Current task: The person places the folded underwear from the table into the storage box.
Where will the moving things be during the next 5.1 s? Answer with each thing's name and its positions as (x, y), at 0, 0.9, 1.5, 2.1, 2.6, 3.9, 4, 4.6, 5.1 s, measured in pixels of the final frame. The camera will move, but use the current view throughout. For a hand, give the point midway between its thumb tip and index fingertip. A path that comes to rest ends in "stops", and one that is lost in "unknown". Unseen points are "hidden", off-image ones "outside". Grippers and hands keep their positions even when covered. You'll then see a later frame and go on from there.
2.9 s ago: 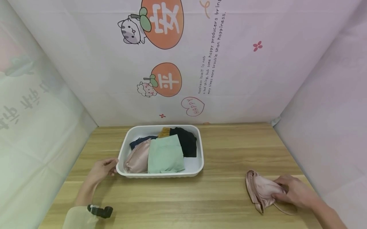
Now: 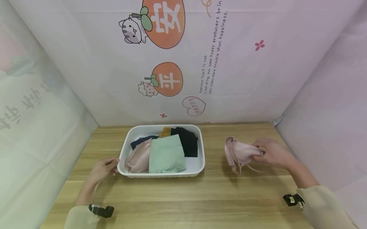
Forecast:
folded pink satin underwear with straps: (241, 153) (223, 146) (209, 143) (195, 144) (187, 149) (176, 159) (178, 160) (186, 158) (186, 158)
right hand: (255, 154) (238, 144) (225, 141) (211, 140) (200, 143) (185, 150) (188, 150) (196, 148) (198, 147)

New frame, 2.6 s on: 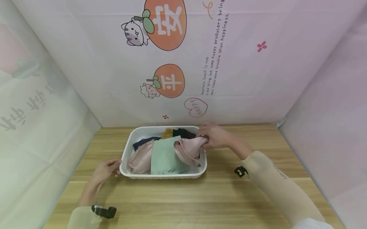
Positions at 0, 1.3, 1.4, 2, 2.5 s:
folded pink satin underwear with straps: (189, 150) (178, 160) (180, 161) (188, 160) (188, 160)
right hand: (202, 144) (187, 151) (190, 151) (198, 149) (199, 149)

